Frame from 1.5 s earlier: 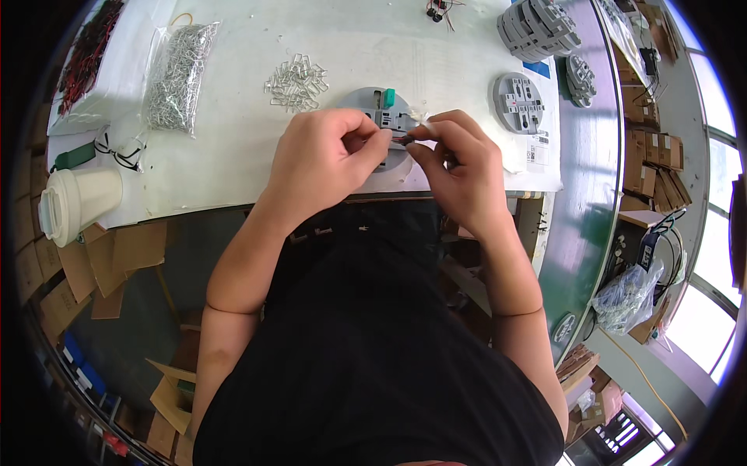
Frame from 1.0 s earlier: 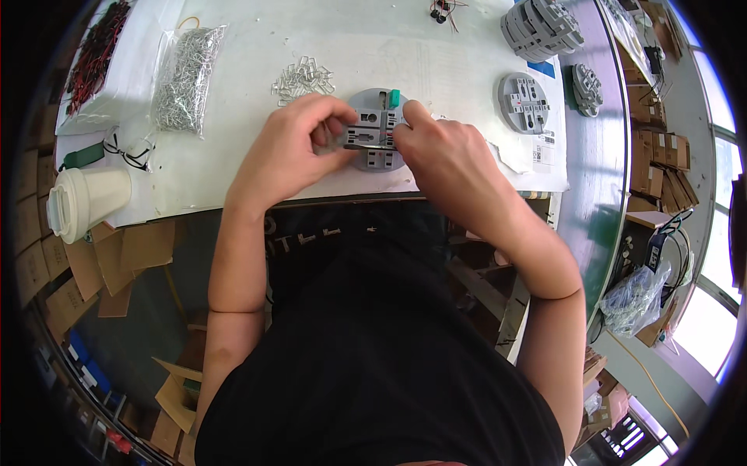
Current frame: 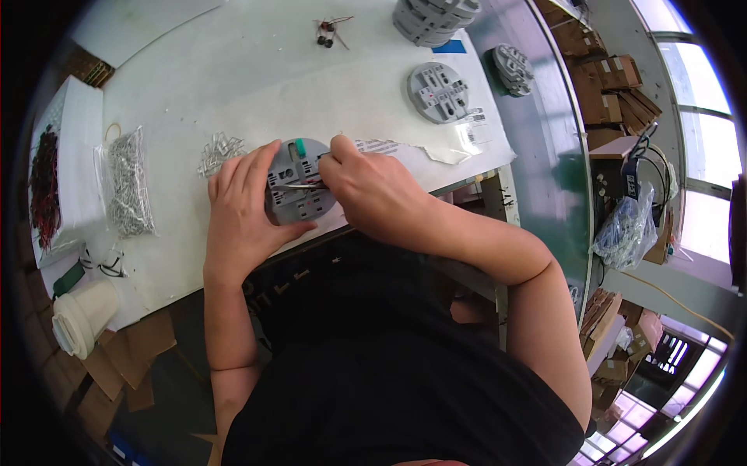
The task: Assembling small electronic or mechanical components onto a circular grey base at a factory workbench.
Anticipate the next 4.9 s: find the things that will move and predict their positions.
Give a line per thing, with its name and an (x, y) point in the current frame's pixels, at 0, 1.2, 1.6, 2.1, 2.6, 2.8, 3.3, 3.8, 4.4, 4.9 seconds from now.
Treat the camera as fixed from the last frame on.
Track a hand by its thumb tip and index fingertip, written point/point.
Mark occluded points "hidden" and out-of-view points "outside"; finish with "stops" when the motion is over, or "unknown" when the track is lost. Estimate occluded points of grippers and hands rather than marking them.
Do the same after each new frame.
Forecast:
round grey plastic base: (301, 181) (320, 169) (325, 173) (325, 173) (325, 172) (325, 172) (324, 171) (317, 167) (310, 183) (311, 179)
thin metal hand tool: (306, 186) (343, 170) (323, 180) (323, 180) (323, 179) (324, 179) (315, 179) (312, 167) (308, 167) (307, 170)
left hand: (300, 226)/(277, 144) (329, 218)/(289, 135) (331, 221)/(298, 139) (333, 217)/(299, 139) (333, 214)/(298, 140) (335, 213)/(298, 140) (336, 211)/(299, 141) (333, 207)/(289, 127) (340, 219)/(288, 146) (341, 216)/(285, 149)
right hand: (349, 188)/(341, 180) (357, 174)/(380, 172) (343, 182)/(367, 179) (341, 183)/(364, 181) (340, 181)/(364, 178) (340, 181)/(365, 179) (348, 183)/(358, 181) (330, 161)/(348, 159) (353, 158)/(368, 154) (357, 172)/(367, 171)

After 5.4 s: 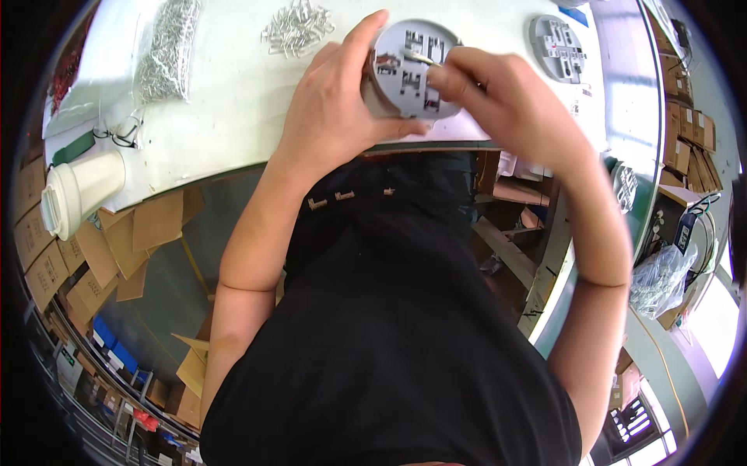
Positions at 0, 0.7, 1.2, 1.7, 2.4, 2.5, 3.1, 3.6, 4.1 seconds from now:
round grey plastic base: (417, 70) (598, 67) (653, 163) stops
round grey plastic base: (624, 186) (624, 186) (624, 186) (630, 182) (559, 26) (560, 14) (413, 67) (400, 90) (400, 75)
round grey plastic base: hidden (629, 220) (629, 220) (631, 185) (583, 43) (577, 49) stops
thin metal hand tool: (424, 59) (611, 95) (655, 172) (636, 131) (548, 21) (546, 12) outside outside (460, 0)
left hand: (413, 129)/(386, 22) (432, 64)/(450, 38) (401, 75)/(399, 60) (417, 83)/(417, 69) (371, 62)/(379, 52) (365, 62)/(374, 49) (381, 115)/(394, 76) (409, 129)/(406, 44) (400, 123)/(396, 32)
right hand: (430, 107)/(445, 94) (590, 83)/(617, 61) (642, 169)/(650, 171) (598, 194)/(644, 172) (522, 63)/(570, 22) (518, 61)/(569, 15) (374, 15)/outside outside (434, 35)/(439, 22)

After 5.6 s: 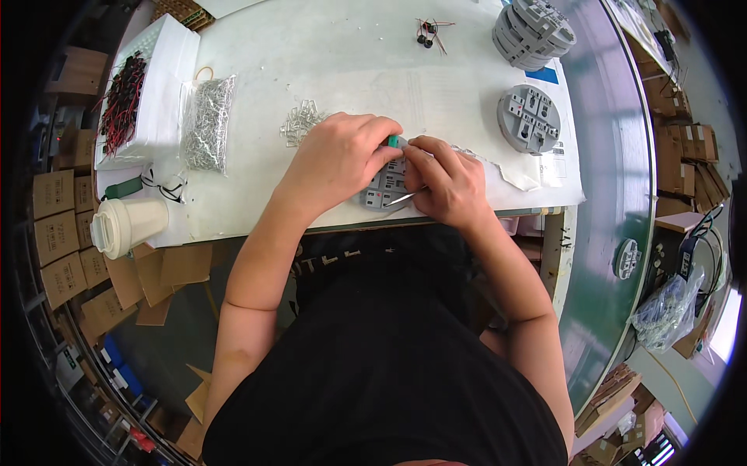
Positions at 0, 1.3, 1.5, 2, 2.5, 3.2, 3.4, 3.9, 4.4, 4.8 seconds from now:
round grey plastic base: (388, 177) (384, 178) (384, 178) (388, 166) (385, 170) (390, 166) (391, 175) (396, 170) (406, 162) (391, 155)
thin metal hand tool: (406, 197) (482, 142) (473, 156) (405, 183) (402, 191) (417, 204) (422, 208) (474, 162) (519, 170) (425, 147)
small black component with wires: hidden (416, 140) (417, 154) (413, 173) (407, 178) (416, 168) hidden hidden hidden hidden
left hand: (392, 152)/(392, 134) (398, 149)/(395, 136) (393, 158)/(389, 152) (391, 189)/(383, 170) (389, 202)/(375, 148) (396, 200)/(379, 144) (401, 193)/(397, 123) (408, 196)/(419, 127) (414, 186)/(428, 121) (401, 202)/(382, 125)
right hand: (413, 162)/(406, 149) (419, 151)/(418, 131) (419, 163)/(417, 144) (427, 188)/(418, 178) (431, 193)/(420, 186) (430, 204)/(416, 173) (429, 202)/(425, 169) (443, 137)/(441, 173) (582, 175)/(493, 174) (437, 156)/(449, 159)

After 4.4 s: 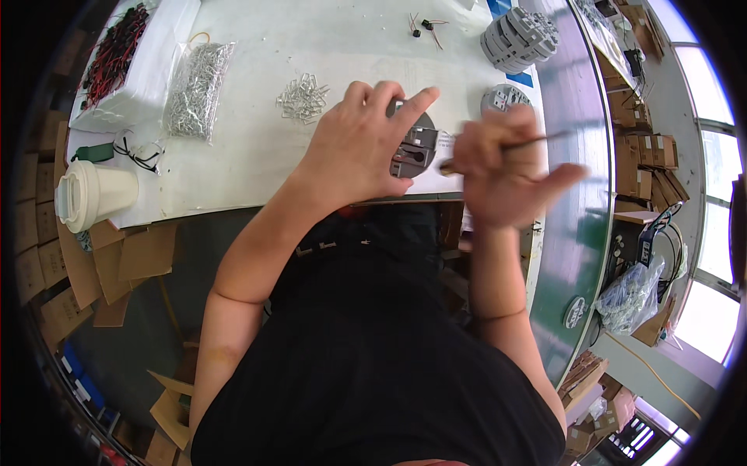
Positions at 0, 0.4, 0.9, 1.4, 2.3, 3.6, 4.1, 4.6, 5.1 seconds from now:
round grey plastic base: (404, 140) (396, 128) (394, 123) (392, 123) (389, 125) (416, 120) (596, 171) (597, 194) (597, 194)
round grey plastic base: (507, 103) (507, 103) (507, 103) (507, 103) (507, 103) (507, 103) (507, 103) (511, 110) (384, 137)
thin metal hand tool: (519, 143) (423, 127) (390, 133) (387, 134) (380, 131) hidden (618, 184) (521, 113) (427, 32)
left hand: (403, 167)/(426, 104) (391, 181)/(385, 103) (384, 176)/(371, 98) (385, 176)/(376, 100) (383, 175)/(377, 99) (347, 138)/(349, 109) (347, 140)/(362, 129) (358, 156)/(364, 140) (390, 170)/(400, 120)
right hand: (570, 148)/(497, 146) (435, 135)/(442, 141) (404, 140)/(426, 147) (399, 138)/(415, 155) (391, 133)/(414, 148) (380, 179)/(380, 139) (604, 179)/(606, 185) (501, 135)/(528, 106) (410, 60)/(410, 44)

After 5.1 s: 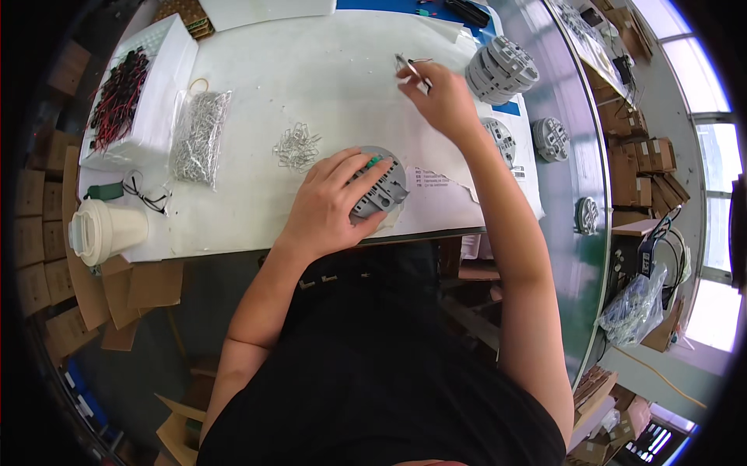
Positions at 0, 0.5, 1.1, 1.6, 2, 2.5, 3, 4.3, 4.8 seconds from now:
thin metal hand tool: (413, 71) (309, 117) (403, 111) (395, 125) (389, 140) (404, 179) (392, 204) (468, 159) (440, 190)
small black component with wires: hidden hidden hidden hidden hidden hidden hidden (427, 171) (401, 195)
left hand: (382, 212)/(389, 165) (365, 230)/(372, 171) (368, 226)/(372, 170) (373, 223)/(373, 169) (372, 223)/(372, 169) (368, 224)/(369, 172) (371, 170)/(369, 152) (402, 184)/(400, 160) (382, 198)/(375, 195)
right hand: (399, 101)/(398, 84) (330, 136)/(329, 129) (395, 144)/(399, 142) (386, 154)/(397, 157) (385, 165)/(397, 159) (399, 174)/(402, 165) (389, 183)/(391, 170) (424, 180)/(423, 161) (401, 204)/(401, 190)

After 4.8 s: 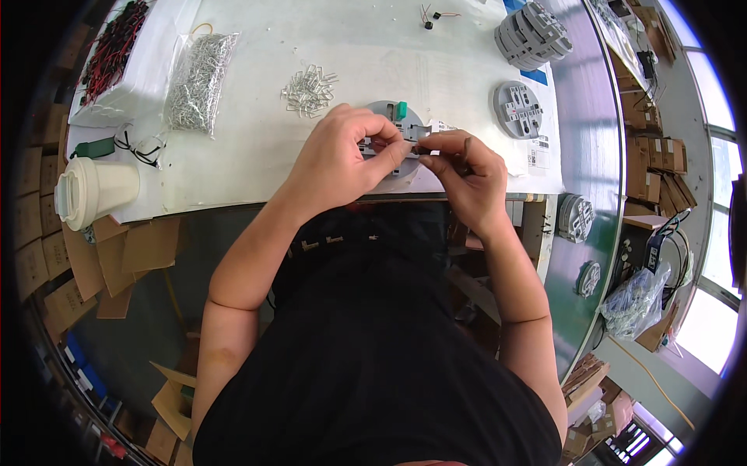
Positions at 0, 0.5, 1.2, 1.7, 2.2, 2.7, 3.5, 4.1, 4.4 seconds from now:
round grey plastic base: (389, 140) (390, 139) (389, 135) (418, 120) (408, 130) (401, 130) (393, 127) stops
short stack of round grey bases: (575, 218) (575, 218) (575, 218) (575, 218) (587, 235) (531, 103) (523, 100) stops
thin metal hand tool: (465, 148) (409, 142) (467, 130) (603, 215) (580, 255) (550, 113) (391, 138) stops
left hand: (400, 151)/(392, 148) (393, 154)/(384, 143) (396, 154)/(391, 128) (387, 160)/(392, 97) (383, 173)/(378, 96) (384, 176)/(381, 94) (395, 181)/(379, 91) stops
right hand: (420, 160)/(422, 144) (421, 157)/(415, 147) (447, 108)/(428, 143) (567, 211)/(593, 209) (556, 248)/(581, 247) (525, 139)/(545, 110) (409, 142)/(430, 150) (404, 145)/(424, 154) (401, 145)/(421, 155)

